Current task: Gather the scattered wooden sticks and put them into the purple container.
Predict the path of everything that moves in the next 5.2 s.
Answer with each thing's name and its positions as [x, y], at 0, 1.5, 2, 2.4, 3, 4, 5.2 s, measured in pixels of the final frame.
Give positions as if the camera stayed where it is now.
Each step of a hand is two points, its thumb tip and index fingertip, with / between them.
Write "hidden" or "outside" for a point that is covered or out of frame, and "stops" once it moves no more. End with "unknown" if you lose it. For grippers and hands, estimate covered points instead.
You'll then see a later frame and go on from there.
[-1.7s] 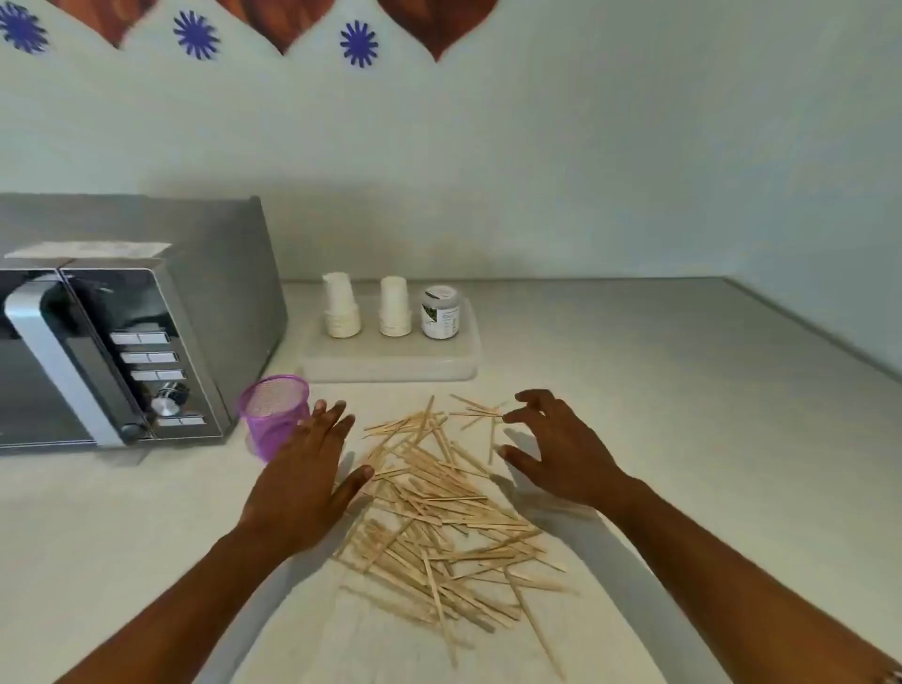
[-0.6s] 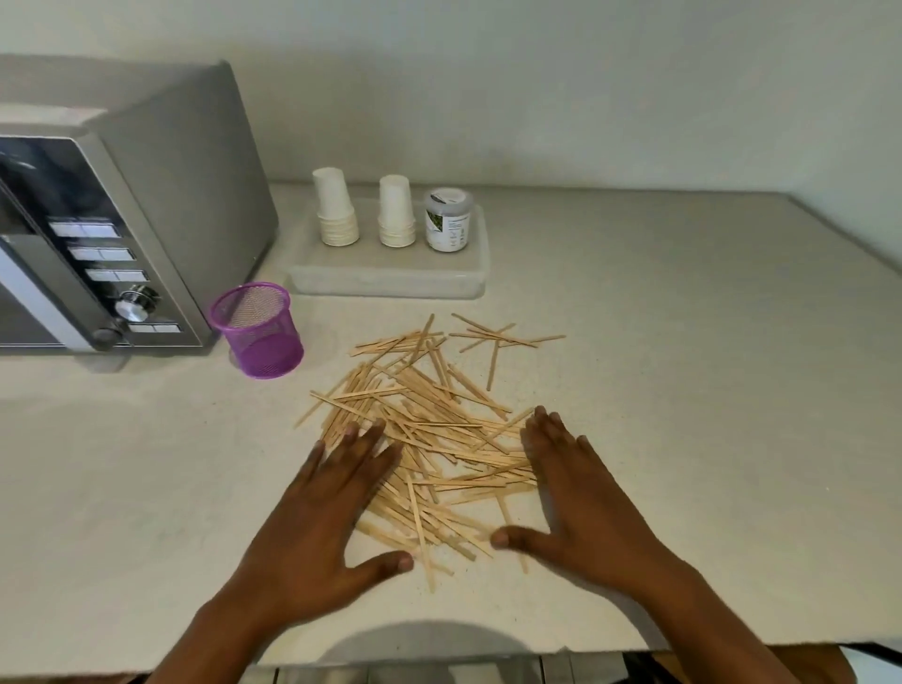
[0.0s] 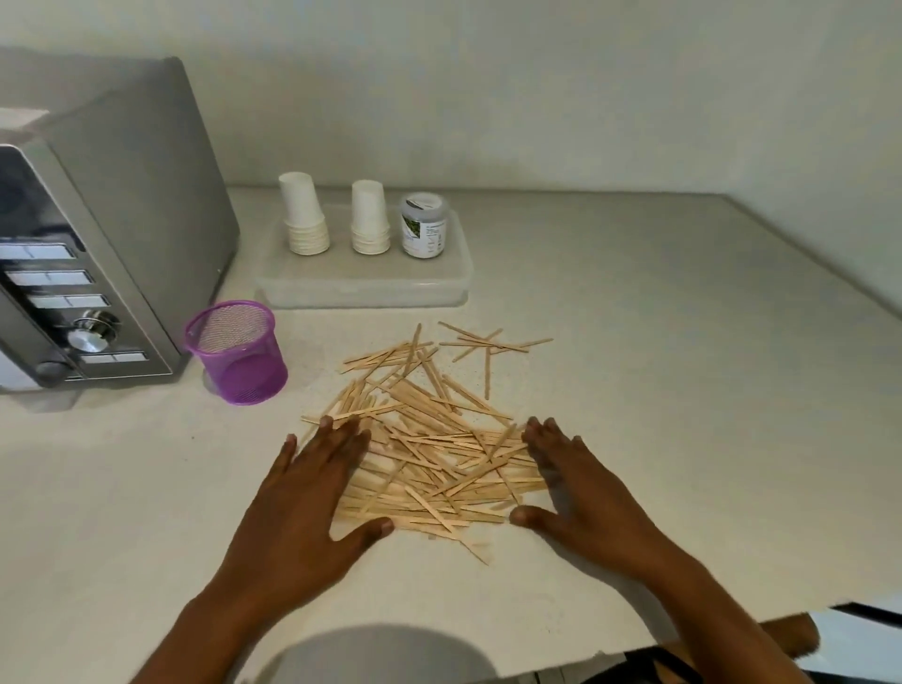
pile of loose wooden sticks: [430, 448] [405, 414] [346, 402] stops
bundle of wooden sticks: hidden [427, 432] [436, 409] [417, 372] [369, 360] [430, 393] [430, 397]
left hand: [391, 519]/[369, 429] [407, 488]/[350, 402] [467, 434]/[445, 391] [456, 371]/[442, 368] [371, 347]/[382, 337] [400, 324]/[439, 340] [385, 316]/[453, 357]
right hand: [506, 510]/[524, 421] [480, 434]/[471, 418] [465, 422]/[454, 408] [447, 410]/[432, 385] [415, 398]/[403, 373] [461, 383]/[422, 372] [461, 386]/[445, 387]

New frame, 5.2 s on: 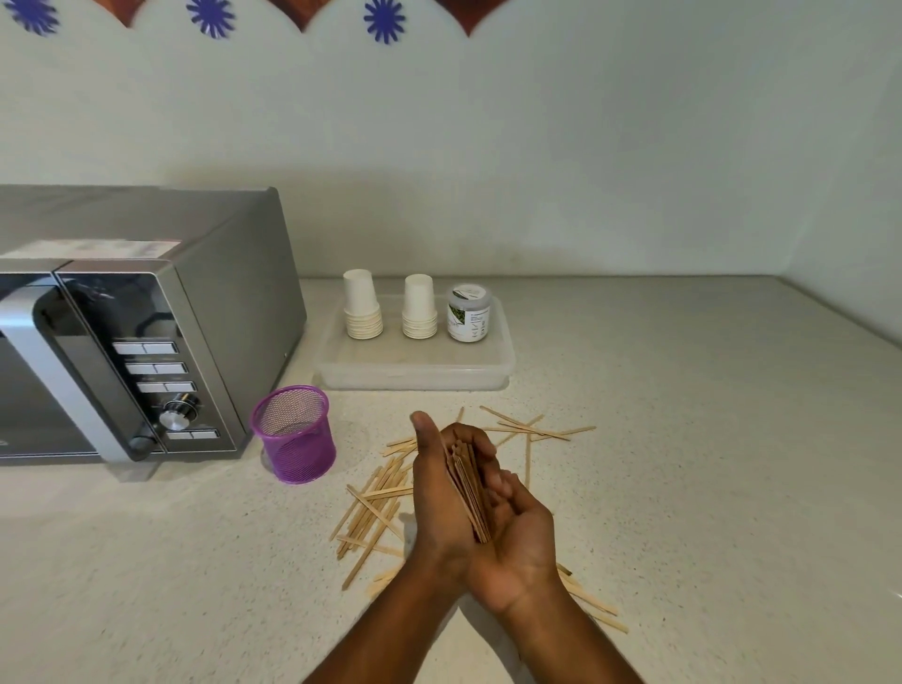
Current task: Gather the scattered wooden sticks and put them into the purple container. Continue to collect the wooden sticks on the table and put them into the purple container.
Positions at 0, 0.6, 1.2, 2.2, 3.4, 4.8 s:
pile of loose wooden sticks: [378, 508] [378, 508] [378, 508] [378, 508] [413, 548] [465, 518]
bundle of wooden sticks: [468, 489] [469, 505] [427, 485] [314, 392] [301, 429] [301, 429]
left hand: [427, 414]/[491, 452] [412, 418]/[455, 476] [367, 435]/[397, 468] [328, 519]/[336, 505] [364, 528]/[345, 489] [438, 560]/[402, 498]
right hand: [501, 478]/[484, 480] [506, 470]/[462, 459] [455, 489]/[453, 474] [329, 371]/[326, 359] [435, 472]/[423, 462] [502, 522]/[512, 468]

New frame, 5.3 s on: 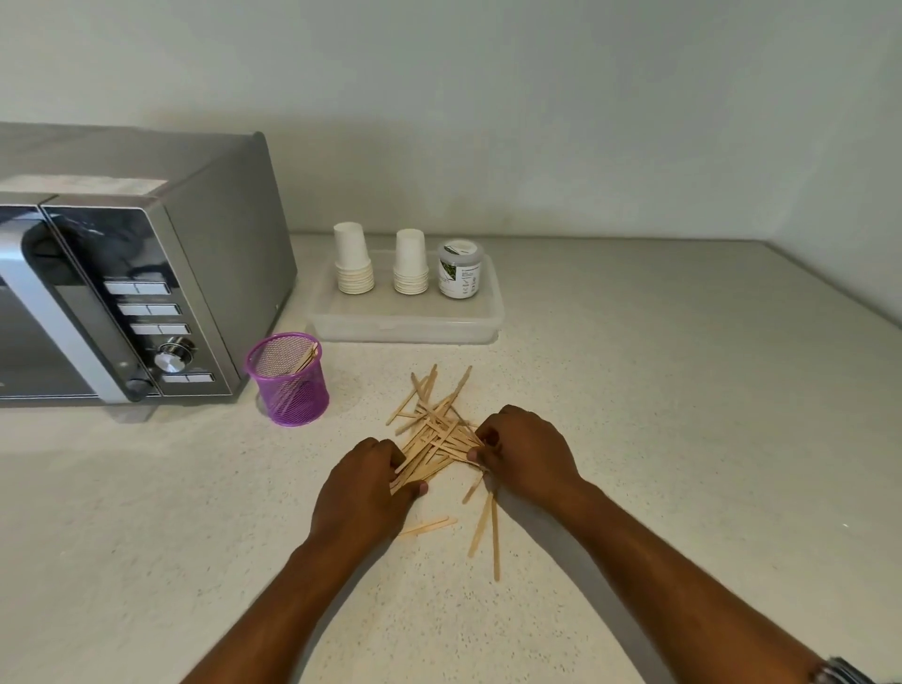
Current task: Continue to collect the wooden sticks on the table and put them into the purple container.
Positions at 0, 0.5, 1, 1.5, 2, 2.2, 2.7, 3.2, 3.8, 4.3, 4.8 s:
pile of loose wooden sticks: [440, 437] [433, 430] [431, 415] [547, 465] stops
bundle of wooden sticks: hidden hidden hidden [437, 406] [438, 386] [429, 377] [416, 388] [412, 390] [450, 387] [456, 386] [461, 412]
left hand: [430, 480]/[407, 462] [419, 454]/[402, 455] [424, 452]/[408, 436] [410, 429]/[391, 412] [428, 389]/[439, 382] [427, 390]/[438, 383] [417, 388]/[435, 390] [419, 383]/[438, 381] [432, 353]/[451, 357] [481, 361]/[481, 369] [451, 356]/[469, 363]
right hand: [465, 449]/[476, 440] [454, 464]/[475, 433] [469, 429]/[479, 424] [481, 401]/[486, 405] [452, 372]/[448, 375] [440, 373]/[437, 374] [429, 394]/[422, 386] [439, 399]/[433, 391] [513, 394]/[472, 387] [506, 396]/[475, 382] [501, 397]/[474, 378]

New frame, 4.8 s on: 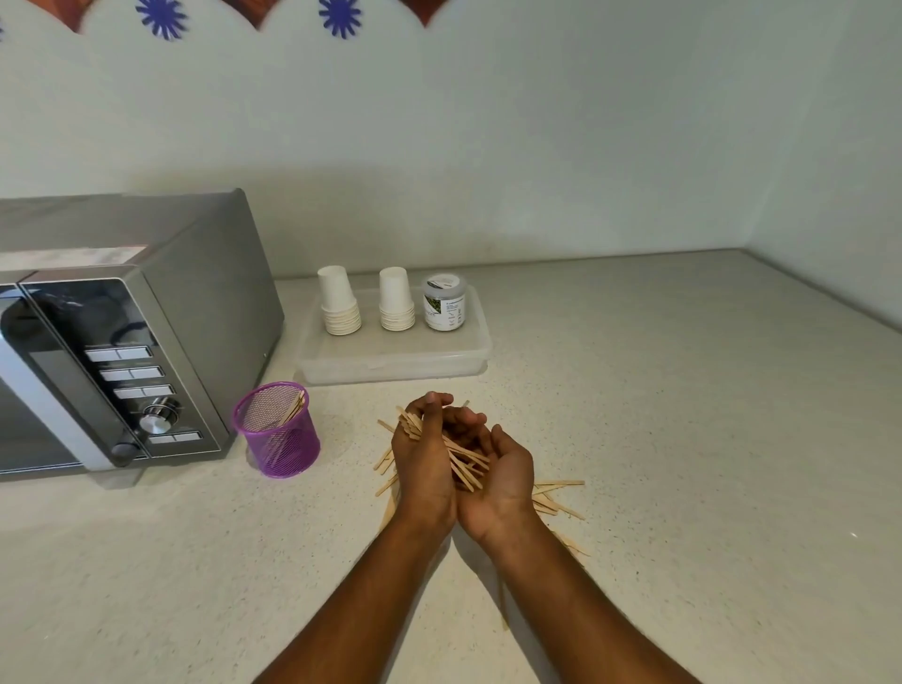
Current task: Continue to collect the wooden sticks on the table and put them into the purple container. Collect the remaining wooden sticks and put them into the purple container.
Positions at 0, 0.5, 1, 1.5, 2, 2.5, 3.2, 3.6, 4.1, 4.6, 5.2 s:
bundle of wooden sticks: [451, 451] [422, 451] [422, 448] [418, 451] [438, 449] [441, 458] [416, 457] [407, 453] [388, 456] [339, 392] [279, 412]
left hand: [436, 395]/[454, 401] [371, 398]/[407, 415] [362, 402]/[387, 429] [370, 402]/[397, 426] [398, 377]/[439, 419] [393, 392]/[420, 424] [340, 397]/[372, 418] [337, 414]/[368, 425] [328, 432]/[348, 443] [337, 477]/[341, 464] [368, 499]/[363, 452]
right hand: [491, 431]/[462, 414] [451, 441]/[435, 435] [446, 464]/[446, 446] [458, 444]/[452, 439] [473, 428]/[445, 420] [466, 438]/[432, 427] [429, 459]/[428, 436] [432, 466]/[429, 443] [420, 465]/[415, 446] [371, 398]/[372, 381] [288, 387]/[276, 367]

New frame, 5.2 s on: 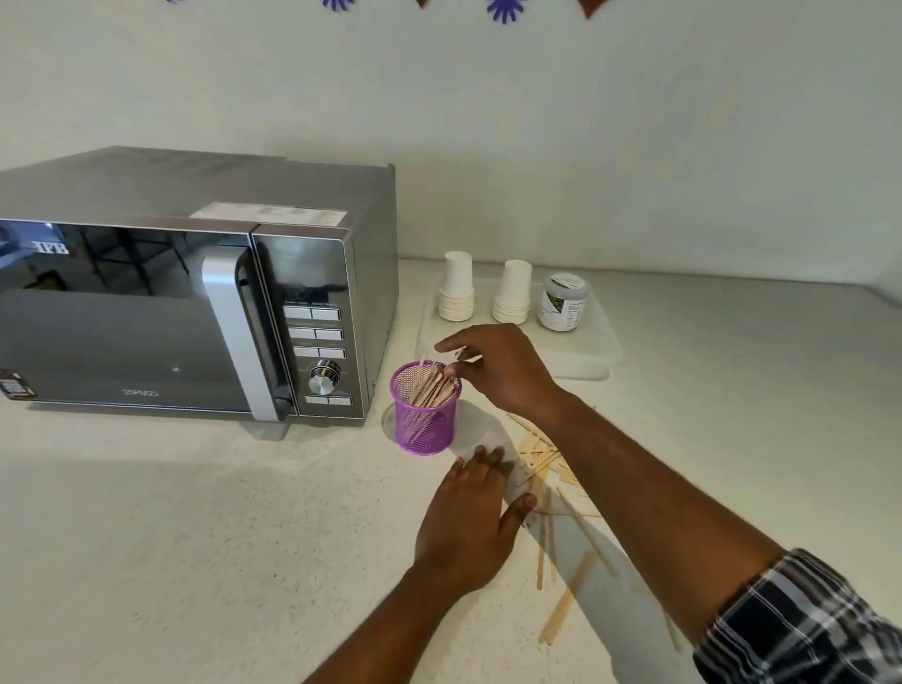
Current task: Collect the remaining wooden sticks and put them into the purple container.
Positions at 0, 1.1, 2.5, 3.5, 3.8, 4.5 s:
pile of loose wooden sticks: [550, 487] [570, 493] [601, 496] [600, 496] [600, 493] [589, 489]
left hand: [530, 492]/[506, 442] [527, 494]/[510, 459] [606, 553]/[543, 474] [612, 570]/[543, 481] [643, 591]/[559, 485] [618, 550]/[543, 482]
right hand: [451, 368]/[440, 346] [561, 437]/[535, 418] [684, 596]/[711, 555] [680, 523]/[697, 471] [673, 523]/[682, 461] [659, 474]/[677, 433]

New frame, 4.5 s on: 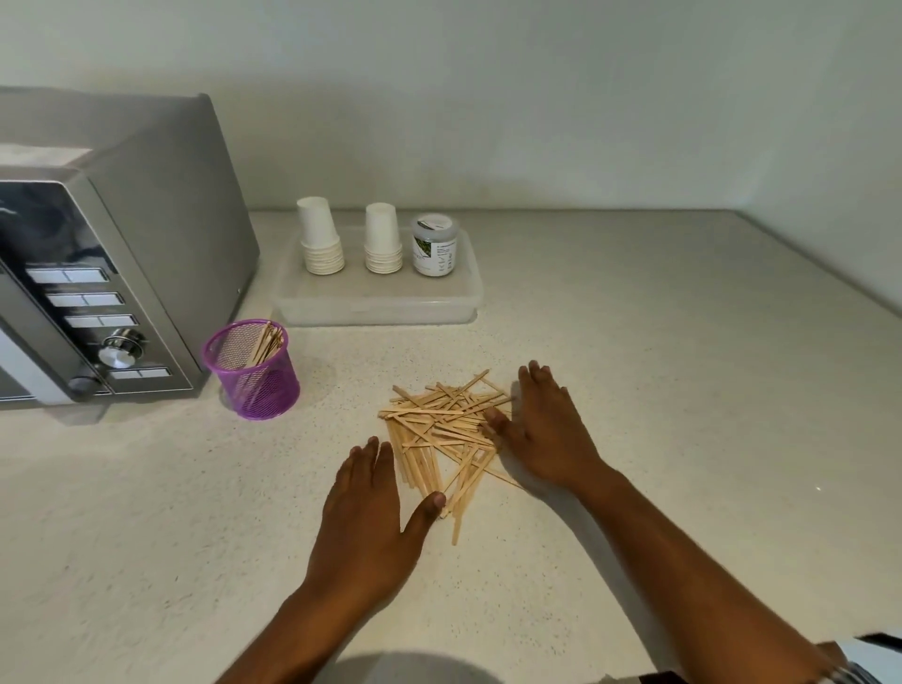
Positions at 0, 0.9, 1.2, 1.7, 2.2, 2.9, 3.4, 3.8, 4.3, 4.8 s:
bundle of wooden sticks: hidden [417, 412] [414, 406] [428, 400] [421, 379] [411, 372] [415, 382] stops
left hand: [437, 487]/[379, 430] [370, 449]/[345, 411] [377, 449]/[345, 409] [396, 441]/[355, 391] [425, 363]/[418, 358] [405, 365]/[410, 354] [400, 369]/[411, 363] [392, 353]/[403, 352] [373, 342]/[418, 340] [384, 342]/[415, 342]
right hand: [490, 409]/[522, 367] [406, 444]/[425, 404] [422, 418]/[419, 402] [435, 395]/[432, 373] [430, 375]/[422, 358] [424, 396]/[421, 379] [435, 392]/[449, 364] [431, 390]/[438, 362] [436, 395]/[429, 370] [441, 401]/[431, 376]

